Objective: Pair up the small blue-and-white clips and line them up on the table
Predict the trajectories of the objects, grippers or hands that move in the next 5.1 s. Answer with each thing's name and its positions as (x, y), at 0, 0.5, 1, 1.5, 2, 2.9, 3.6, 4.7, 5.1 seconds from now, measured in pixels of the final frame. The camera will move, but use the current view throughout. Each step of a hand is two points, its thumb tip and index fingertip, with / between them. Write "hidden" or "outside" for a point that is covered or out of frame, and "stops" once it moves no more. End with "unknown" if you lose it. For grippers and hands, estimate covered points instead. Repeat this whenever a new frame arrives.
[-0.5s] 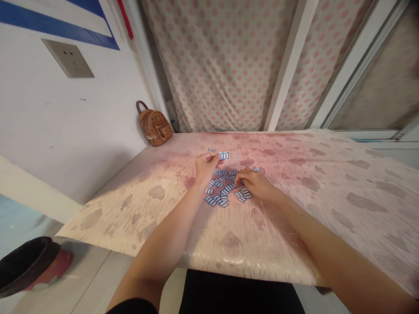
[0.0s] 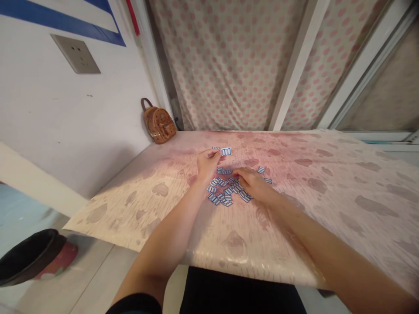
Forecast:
small stack of blue-and-white clips: (226, 152) (227, 152) (233, 158) (243, 161) (244, 161) (221, 150) (233, 157) (241, 160) (242, 161)
blue-and-white striped clip: hidden (236, 181) (247, 162) (248, 160) (248, 160) hidden hidden hidden hidden
left hand: (222, 151)/(223, 152) (224, 151)/(225, 152) (230, 157)/(232, 159) (240, 161)/(241, 162) (243, 161)/(243, 163) (217, 149)/(220, 150) (231, 156)/(231, 158) (240, 159)/(241, 161) (242, 159)/(243, 162)
right hand: (241, 178)/(232, 178) (234, 183)/(231, 180) (250, 162)/(251, 164) (250, 164)/(252, 169) (249, 164)/(251, 169) (226, 182)/(228, 178) (248, 159)/(245, 160) (250, 161)/(248, 157) (250, 160)/(248, 157)

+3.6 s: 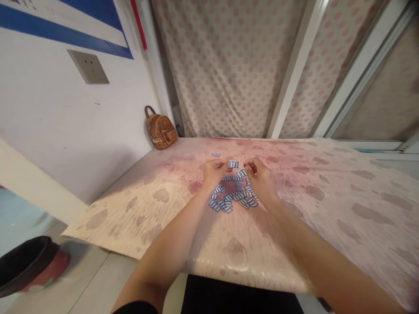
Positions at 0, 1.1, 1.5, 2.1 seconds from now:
small stack of blue-and-white clips: (234, 164) (241, 167) stops
left hand: (231, 163)/(231, 165) (241, 166)/(241, 168) (242, 166)/(243, 169) (239, 165)/(239, 167)
right hand: (248, 167)/(245, 167) (250, 168)/(248, 165) (249, 168)/(248, 165) (244, 168)/(244, 157)

